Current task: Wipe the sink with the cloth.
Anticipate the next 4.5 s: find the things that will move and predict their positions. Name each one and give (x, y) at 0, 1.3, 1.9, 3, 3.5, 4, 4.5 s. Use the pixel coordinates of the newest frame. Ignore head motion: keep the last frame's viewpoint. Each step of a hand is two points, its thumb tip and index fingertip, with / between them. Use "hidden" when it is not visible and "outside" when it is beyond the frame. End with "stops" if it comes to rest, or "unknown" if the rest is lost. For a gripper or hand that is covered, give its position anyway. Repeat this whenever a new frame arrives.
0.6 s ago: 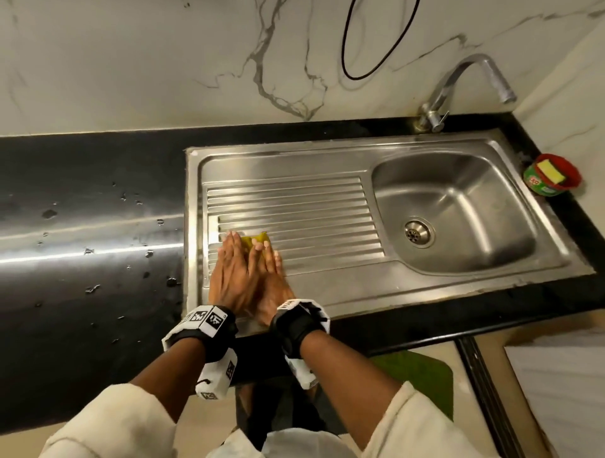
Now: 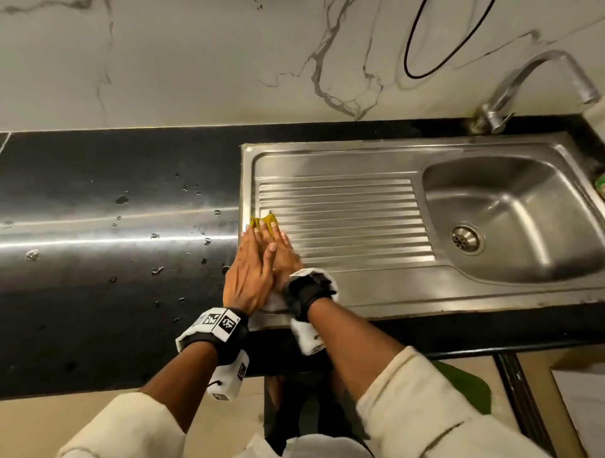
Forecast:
yellow cloth: (264, 223) (361, 243) (385, 259) (428, 230) (439, 220) (483, 216) (599, 223)
left hand: (273, 245)/(253, 224) (332, 256)/(308, 238) (354, 254)/(331, 232) (399, 241)/(365, 223) (453, 207)/(427, 228) (493, 208)/(487, 213) (583, 207)/(568, 221)
right hand: (258, 253)/(256, 228) (351, 267)/(361, 242) (397, 281)/(382, 258) (430, 249)/(431, 225) (461, 211)/(448, 202) (494, 206)/(482, 211) outside/(602, 214)

